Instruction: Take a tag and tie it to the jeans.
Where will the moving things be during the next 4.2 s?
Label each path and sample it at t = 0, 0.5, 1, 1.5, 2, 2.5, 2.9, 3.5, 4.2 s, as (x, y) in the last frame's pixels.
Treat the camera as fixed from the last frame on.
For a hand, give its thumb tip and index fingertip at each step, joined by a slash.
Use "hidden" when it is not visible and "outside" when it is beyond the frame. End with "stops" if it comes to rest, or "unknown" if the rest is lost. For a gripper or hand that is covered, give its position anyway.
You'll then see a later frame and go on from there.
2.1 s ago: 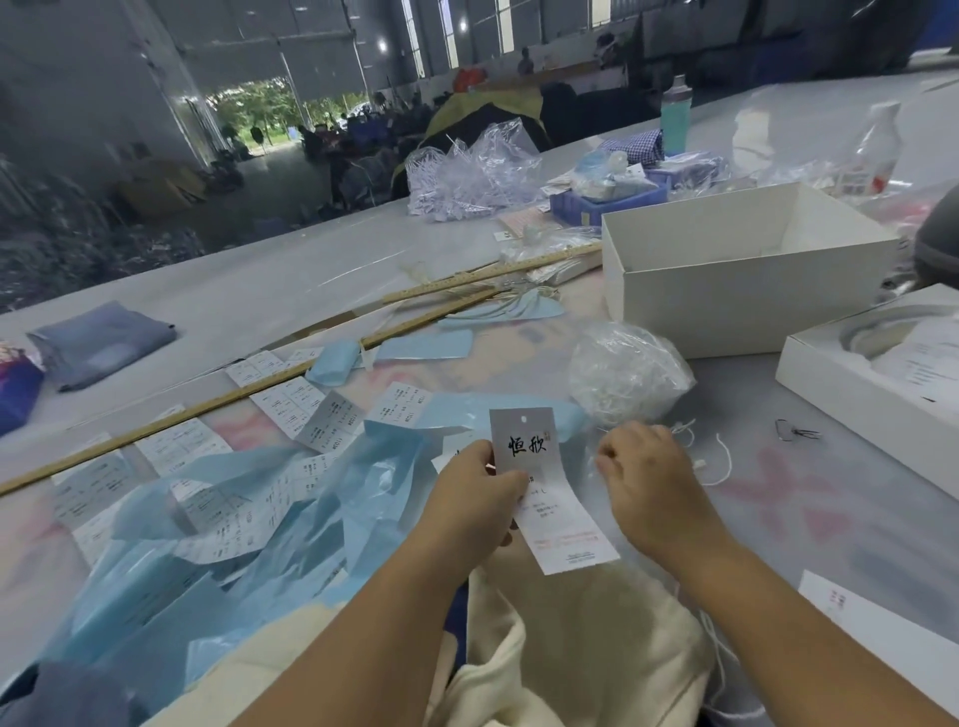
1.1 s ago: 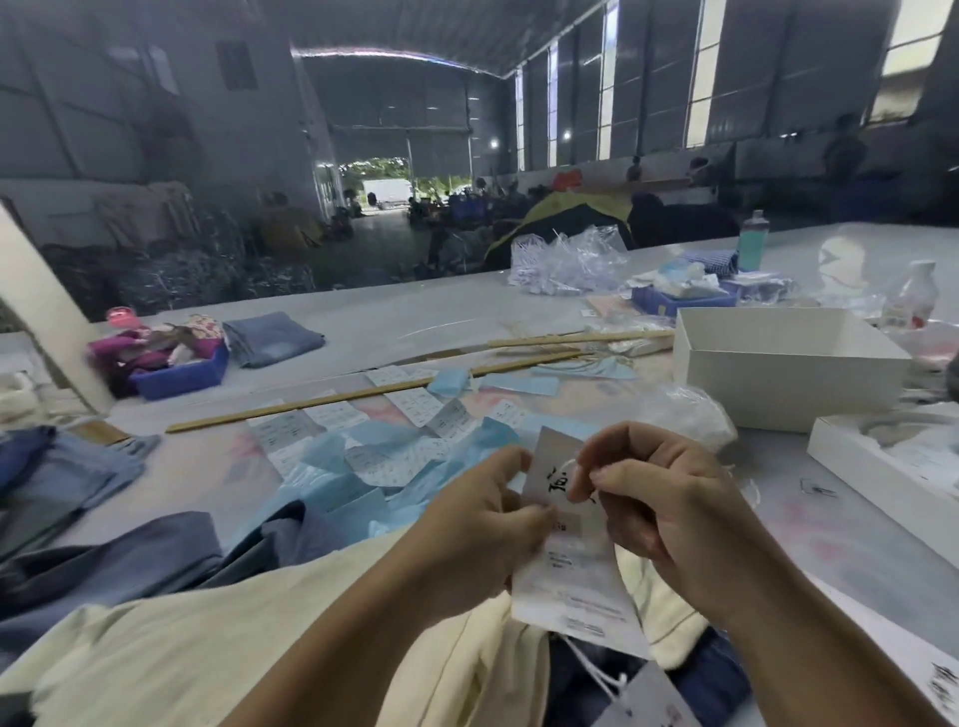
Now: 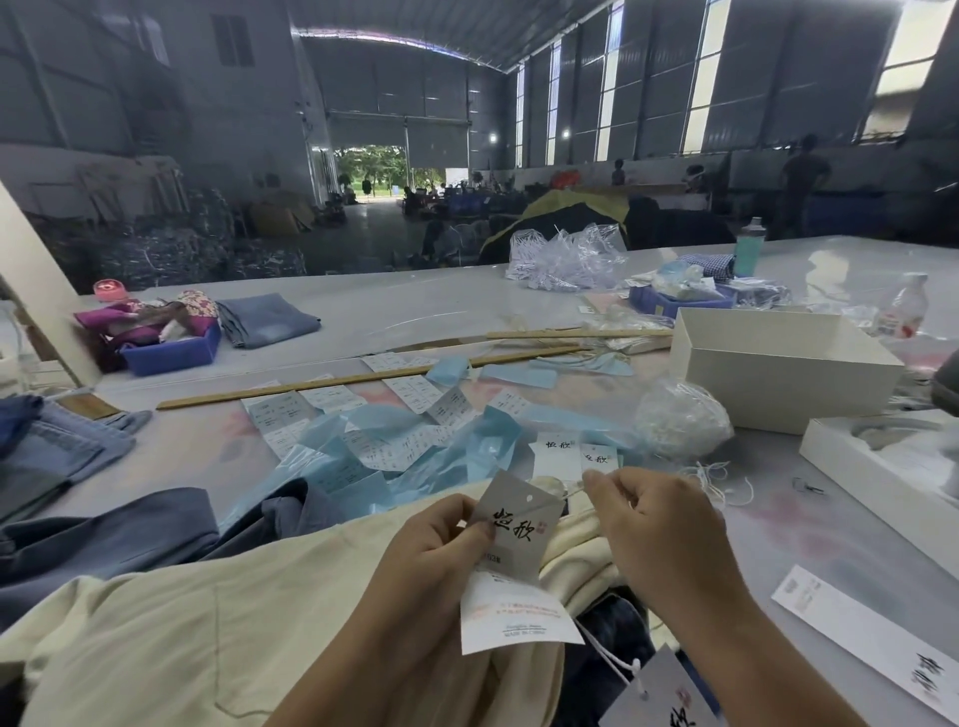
white paper hang tag: (512, 570) (513, 567) (508, 564) (523, 595) (527, 603) (521, 613) (526, 618) (522, 616) (530, 629)
white tag string: (557, 498) (552, 470) (506, 467) (496, 500) (495, 505) (503, 515) (508, 517) (506, 520) (527, 512)
left hand: (495, 526)/(511, 534) (497, 524)/(516, 534) (488, 499)/(504, 514) (500, 499)/(495, 533) (488, 528)/(497, 509) (481, 522)/(493, 503) (491, 525)/(499, 515) (497, 522)/(495, 505) (509, 522)/(514, 522)
right hand: (586, 468)/(614, 532) (571, 431)/(570, 441) (514, 479)/(514, 498) (490, 497)/(501, 532) (515, 515)/(519, 543) (533, 522)/(529, 540) (529, 514)/(535, 547) (526, 525)/(534, 560) (496, 506)/(517, 551)

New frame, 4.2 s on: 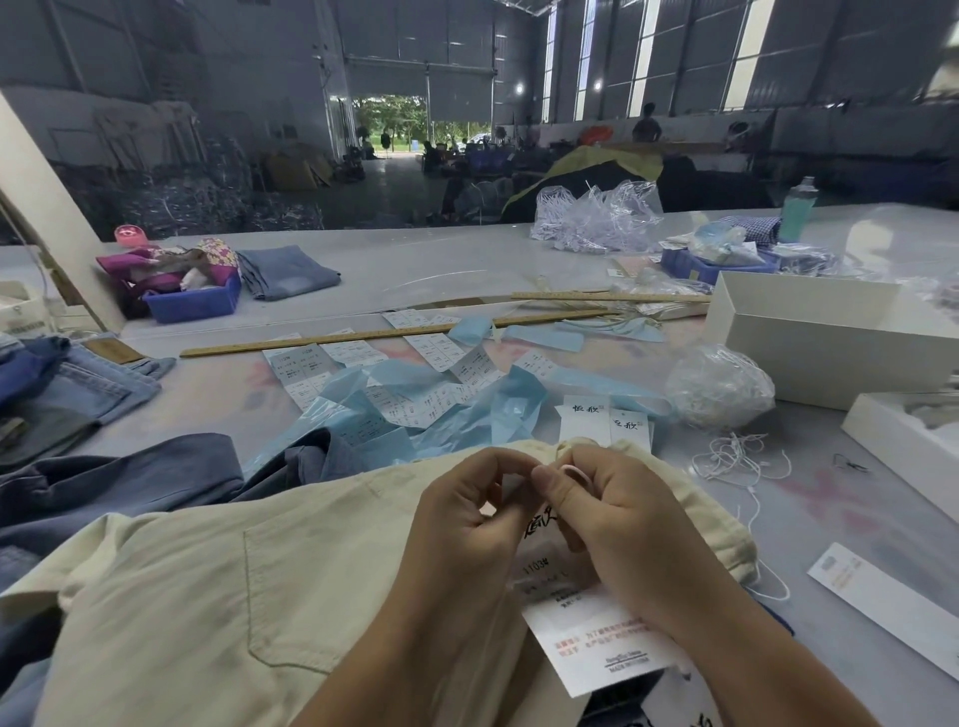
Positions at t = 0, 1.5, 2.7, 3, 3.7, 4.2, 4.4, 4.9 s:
white paper hang tag: (569, 592) (655, 660) (708, 675) (619, 642) (657, 636) (644, 626) (651, 637) (637, 619)
white tag string: (569, 472) hidden hidden hidden hidden (616, 484) (609, 489) (590, 504)
cream jeans: (337, 585) (337, 585) (356, 590) (363, 582) (373, 576) (370, 579) stops
left hand: (548, 481)/(555, 481) (599, 515)/(611, 517) (563, 495)/(529, 498) (597, 547)/(579, 551) (631, 497)/(621, 505) (610, 484)/(633, 483) (616, 497)/(625, 495) (569, 463)/(573, 471)
right hand: (535, 464)/(557, 512) (578, 464)/(570, 483) (654, 494)/(686, 556) (590, 454)/(632, 512) (632, 492)/(631, 496) (618, 490)/(631, 483) (620, 496)/(626, 491) (631, 487)/(631, 488)

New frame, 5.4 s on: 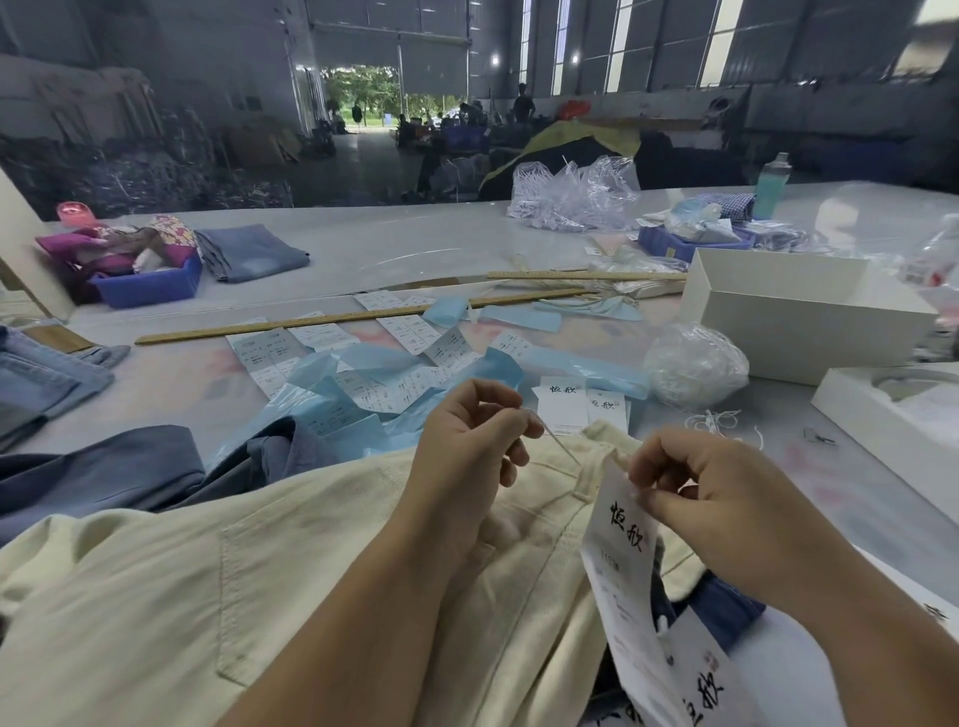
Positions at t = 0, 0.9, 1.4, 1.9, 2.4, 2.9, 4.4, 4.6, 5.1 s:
white paper hang tag: (623, 585) (629, 579) (648, 577) (633, 570) (655, 581) (653, 575) (666, 578) (666, 572) (647, 547)
white tag string: (560, 444) (650, 465) (606, 439) (569, 451) (570, 446) (568, 465) (565, 470) (566, 464) (573, 462)
left hand: (526, 425)/(522, 411) (552, 450)/(572, 438) (572, 437)/(596, 417) (577, 429)/(595, 431) (557, 418)/(571, 417) (574, 438)/(591, 433) (571, 441)/(582, 448) (573, 437)/(582, 429) (569, 429)/(583, 421)
right hand: (631, 493)/(632, 493) (669, 459)/(665, 477) (615, 443)/(609, 453) (573, 444)/(576, 449) (593, 431)/(555, 439) (574, 419)/(573, 426) (575, 440)/(562, 443) (574, 432)/(569, 438) (578, 430)/(576, 424)

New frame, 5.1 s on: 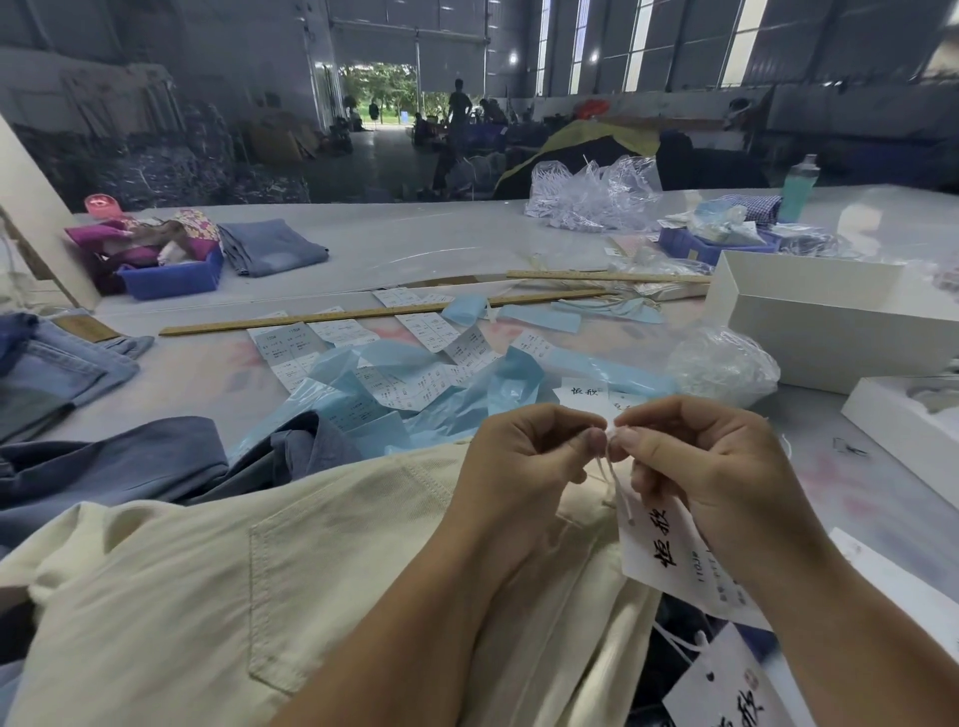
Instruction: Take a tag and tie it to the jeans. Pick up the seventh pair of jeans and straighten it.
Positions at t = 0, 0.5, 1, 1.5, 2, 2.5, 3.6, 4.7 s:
white paper hang tag: (686, 558) (677, 562) (675, 563) (673, 562) (683, 566) (727, 617) hidden hidden
white tag string: (608, 468) (609, 464) (620, 461) (632, 478) (628, 470) hidden hidden hidden
cream jeans: (357, 579) (357, 579) (357, 579) (357, 579) (357, 579) (357, 579) (322, 569) (403, 572)
blue jeans with camouflage pocket trim: (135, 465) (135, 465) (135, 465) (135, 465) (135, 465) (135, 465) (135, 465) outside
left hand: (604, 434)/(619, 425) (599, 409)/(610, 441) (607, 435)/(625, 450) (621, 451)/(629, 477) (625, 450)/(624, 475) (637, 473)/(611, 484) (553, 521)/(539, 513) (149, 521)/(95, 491)
right hand: (614, 435)/(612, 429) (630, 437)/(612, 427) (628, 433)/(612, 428) (627, 442)/(610, 444) (624, 445)/(609, 456) (632, 464)/(629, 483) (649, 555)/(632, 510) (168, 506)/(132, 472)

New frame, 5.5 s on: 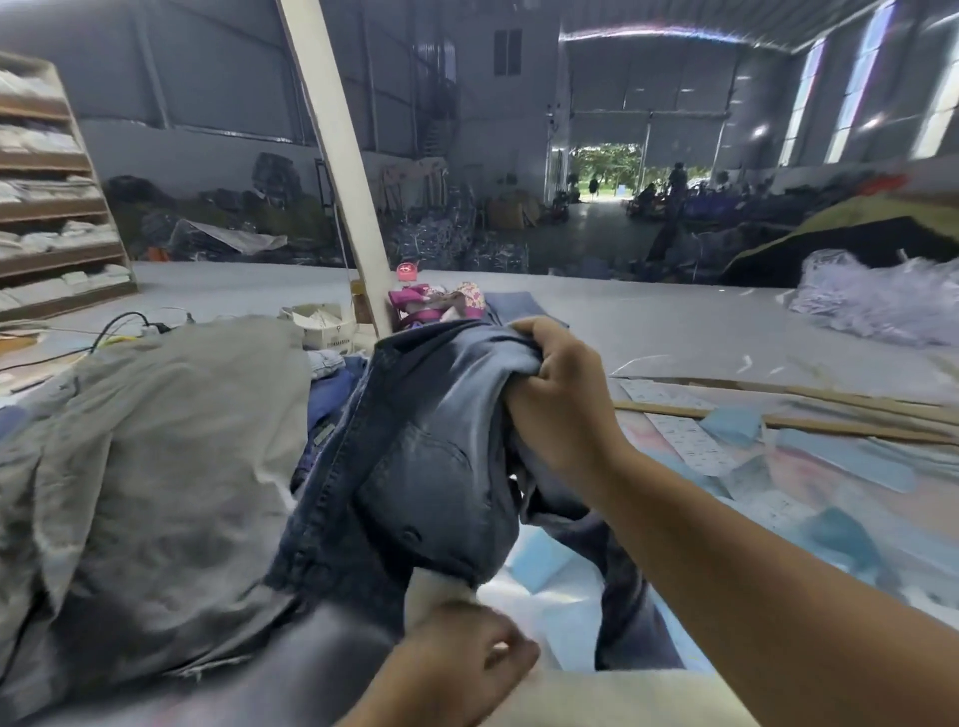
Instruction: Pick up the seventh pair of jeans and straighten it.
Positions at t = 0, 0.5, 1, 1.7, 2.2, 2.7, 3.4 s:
blue jeans with camouflage pocket trim: (435, 465) (684, 659) outside hidden hidden hidden hidden

